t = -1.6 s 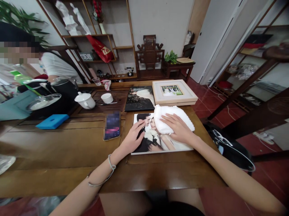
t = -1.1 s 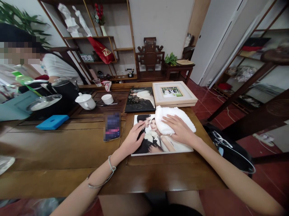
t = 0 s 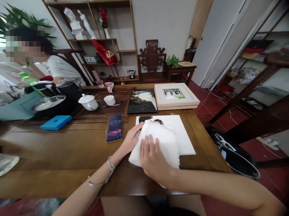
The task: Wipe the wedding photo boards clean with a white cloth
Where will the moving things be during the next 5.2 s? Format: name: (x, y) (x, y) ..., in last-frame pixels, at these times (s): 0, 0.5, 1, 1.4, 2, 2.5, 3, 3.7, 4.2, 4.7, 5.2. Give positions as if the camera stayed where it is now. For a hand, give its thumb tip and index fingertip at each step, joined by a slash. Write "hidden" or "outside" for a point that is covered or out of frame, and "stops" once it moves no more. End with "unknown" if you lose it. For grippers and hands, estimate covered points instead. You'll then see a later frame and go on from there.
white cloth: (157, 146) (188, 137) (148, 121) (169, 121) (169, 151) (162, 157) (181, 130) (182, 126) (174, 122) (169, 129) (163, 131)
left hand: (142, 130)/(148, 125) (149, 137)/(149, 126) (150, 137)/(152, 131) (145, 132)/(152, 127) (145, 135)/(149, 125) (144, 133)/(149, 124) (147, 135)/(150, 125) stops
right hand: (146, 158)/(142, 142) (187, 146)/(175, 131) (142, 121)/(141, 123) (164, 128)/(157, 120) (167, 164)/(156, 148) (154, 175)/(144, 157) (181, 138)/(169, 124) (179, 140)/(167, 125) (168, 133)/(159, 120) (170, 142)/(155, 128) (167, 146)/(151, 132)

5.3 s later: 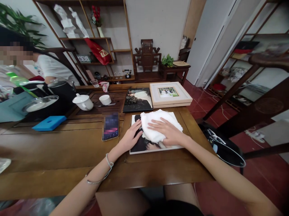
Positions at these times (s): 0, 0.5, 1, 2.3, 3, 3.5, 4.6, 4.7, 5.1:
white cloth: (160, 125) (160, 130) (168, 121) (169, 119) (169, 119) (170, 118) (170, 121) (176, 120) (169, 133)
right hand: (164, 139)/(148, 128) (161, 144)/(146, 130) (165, 136)/(154, 122) (170, 131)/(156, 122) (169, 131)/(156, 122) (168, 131)/(157, 119) (167, 133)/(156, 122) (173, 132)/(163, 120) (174, 142)/(156, 132)

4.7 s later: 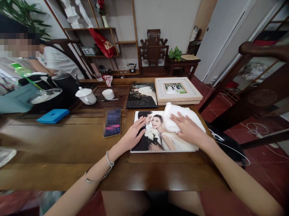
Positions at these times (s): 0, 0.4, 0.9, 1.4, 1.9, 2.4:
white cloth: (183, 119) (175, 134) (161, 153) (163, 151) (161, 116) (166, 143)
left hand: (146, 129)/(149, 120) (145, 130)/(149, 120) (145, 130)/(149, 121) (139, 126)/(143, 118) (133, 119)/(129, 112) (129, 116)/(130, 115)
right hand: (180, 132)/(168, 119) (180, 145)/(161, 132) (155, 173)/(143, 146) (159, 174)/(145, 148) (158, 127)/(149, 115) (171, 166)/(150, 145)

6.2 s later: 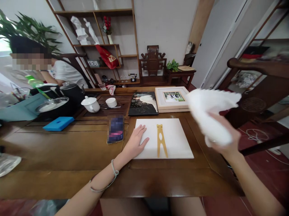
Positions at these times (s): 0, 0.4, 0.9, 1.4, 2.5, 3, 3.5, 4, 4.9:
white cloth: hidden (180, 126) (189, 151) (186, 143) (183, 133) (182, 153) (166, 143) (158, 143) (179, 135)
left hand: (148, 138)/(148, 129) (147, 137)/(149, 128) (146, 137)/(149, 128) (146, 137)/(148, 128) (146, 136)/(149, 128) (146, 137)/(148, 128) (143, 135)/(148, 129) (140, 131)/(146, 128) (147, 137)/(149, 132)

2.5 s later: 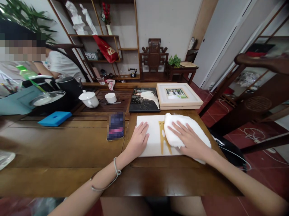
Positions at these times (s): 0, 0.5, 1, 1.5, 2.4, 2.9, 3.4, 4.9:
white cloth: (186, 131) (185, 152) (168, 141) (160, 141) (182, 133) (159, 122) (180, 120) (181, 125)
left hand: (148, 134)/(150, 126) (147, 134)/(150, 126) (144, 132)/(149, 126) (141, 129)/(147, 126) (148, 135)/(150, 130) stops
right hand: (182, 145)/(168, 128) (186, 172)/(163, 147) (158, 160)/(149, 138) (147, 155)/(144, 135) (178, 149)/(165, 133) (152, 125)/(147, 124) (179, 125)/(170, 119) (181, 136)/(168, 120)

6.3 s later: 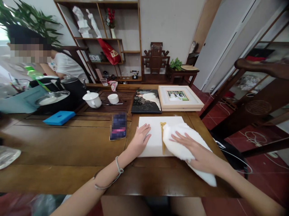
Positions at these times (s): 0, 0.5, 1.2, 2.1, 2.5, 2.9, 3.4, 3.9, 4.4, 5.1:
white cloth: (186, 146) (178, 135) (173, 125) (165, 161) (167, 131) (164, 123) (175, 121) (189, 150) (184, 132) (183, 124)
left hand: (150, 135)/(153, 129) (150, 135)/(153, 129) (149, 133)/(153, 129) (145, 131)/(151, 127) (148, 132)/(154, 128) stops
right hand: (192, 159)/(170, 140) (175, 150)/(160, 132) (166, 140)/(158, 125) (154, 178)/(145, 155) (171, 138)/(162, 129) (161, 122)/(157, 121) (176, 126)/(166, 118) (195, 162)/(176, 143) (189, 149)/(171, 130) (183, 136)/(171, 120)

